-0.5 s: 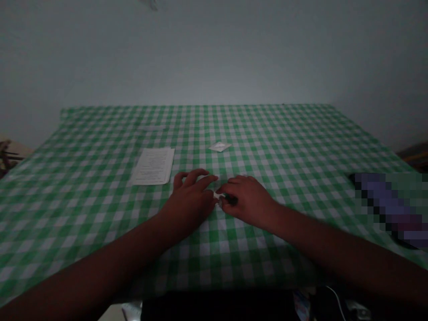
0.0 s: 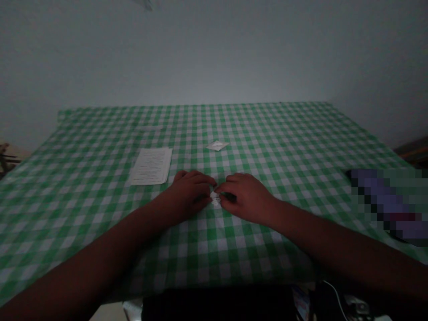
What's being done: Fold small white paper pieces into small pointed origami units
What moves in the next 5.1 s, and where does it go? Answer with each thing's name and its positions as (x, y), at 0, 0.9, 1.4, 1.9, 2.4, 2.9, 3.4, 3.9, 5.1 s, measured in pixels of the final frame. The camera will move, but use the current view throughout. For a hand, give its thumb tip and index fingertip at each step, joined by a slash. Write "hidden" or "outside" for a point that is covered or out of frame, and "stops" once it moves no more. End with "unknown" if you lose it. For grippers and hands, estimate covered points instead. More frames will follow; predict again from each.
left hand: (209, 199)/(210, 201) (210, 201)/(213, 201) (212, 201)/(216, 195) (218, 193)/(216, 194) (215, 196)/(218, 194) (213, 197)/(217, 196) (212, 198)/(213, 199) (201, 188)/(202, 188) (200, 187)/(199, 187)
right hand: (220, 200)/(215, 195) (222, 191)/(221, 189) (222, 198)/(223, 194) (220, 195)/(218, 193) (222, 195)/(220, 195) (222, 199)/(221, 200) (224, 199)/(221, 200) (233, 187)/(231, 190) (228, 184)/(226, 184)

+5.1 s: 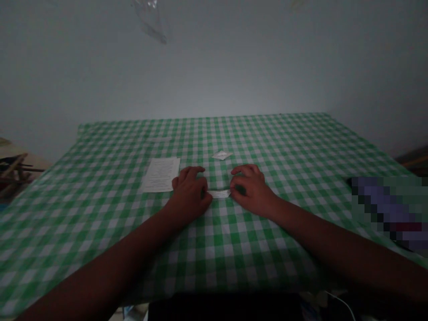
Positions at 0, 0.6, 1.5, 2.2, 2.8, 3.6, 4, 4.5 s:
left hand: (207, 194)/(205, 194) (206, 195)/(217, 194) (204, 209)/(221, 198) (206, 207)/(216, 198) (198, 201)/(207, 200) (207, 212)/(223, 201) (209, 212)/(225, 196) (212, 208)/(229, 195)
right hand: (233, 191)/(232, 191) (232, 193)/(227, 192) (232, 206)/(221, 197) (233, 206)/(222, 196) (234, 204)/(223, 197) (239, 200)/(229, 195) (244, 191)/(240, 189) (240, 198)/(231, 193)

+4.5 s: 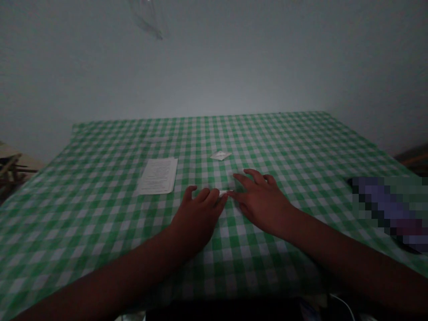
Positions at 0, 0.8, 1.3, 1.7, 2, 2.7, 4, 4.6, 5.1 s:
left hand: (210, 209)/(228, 196) (198, 213)/(223, 207) (200, 216)/(223, 210) (199, 217)/(222, 210) (199, 218)/(222, 210) (218, 203)/(216, 197) (216, 190)/(217, 184) stops
right hand: (239, 199)/(230, 193) (240, 204)/(223, 199) (240, 201)/(221, 199) (241, 191)/(228, 185) (242, 198)/(227, 189) (238, 195)/(232, 189) (238, 176)/(230, 162) (238, 173)/(228, 164) (233, 164)/(224, 160)

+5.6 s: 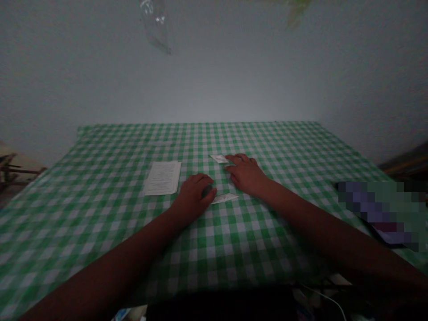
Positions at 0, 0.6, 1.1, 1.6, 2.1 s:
small white folded paper boat: (220, 159) (218, 160) (221, 160) (220, 183) (217, 183)
left hand: (215, 190)/(215, 184) (214, 190)/(215, 183) (213, 190)/(214, 183) (211, 189)/(219, 178) (206, 188)/(211, 185)
right hand: (233, 175)/(225, 171) (232, 176)/(225, 174) (231, 175)/(223, 172) (228, 194)/(227, 196) (228, 202)/(225, 197)

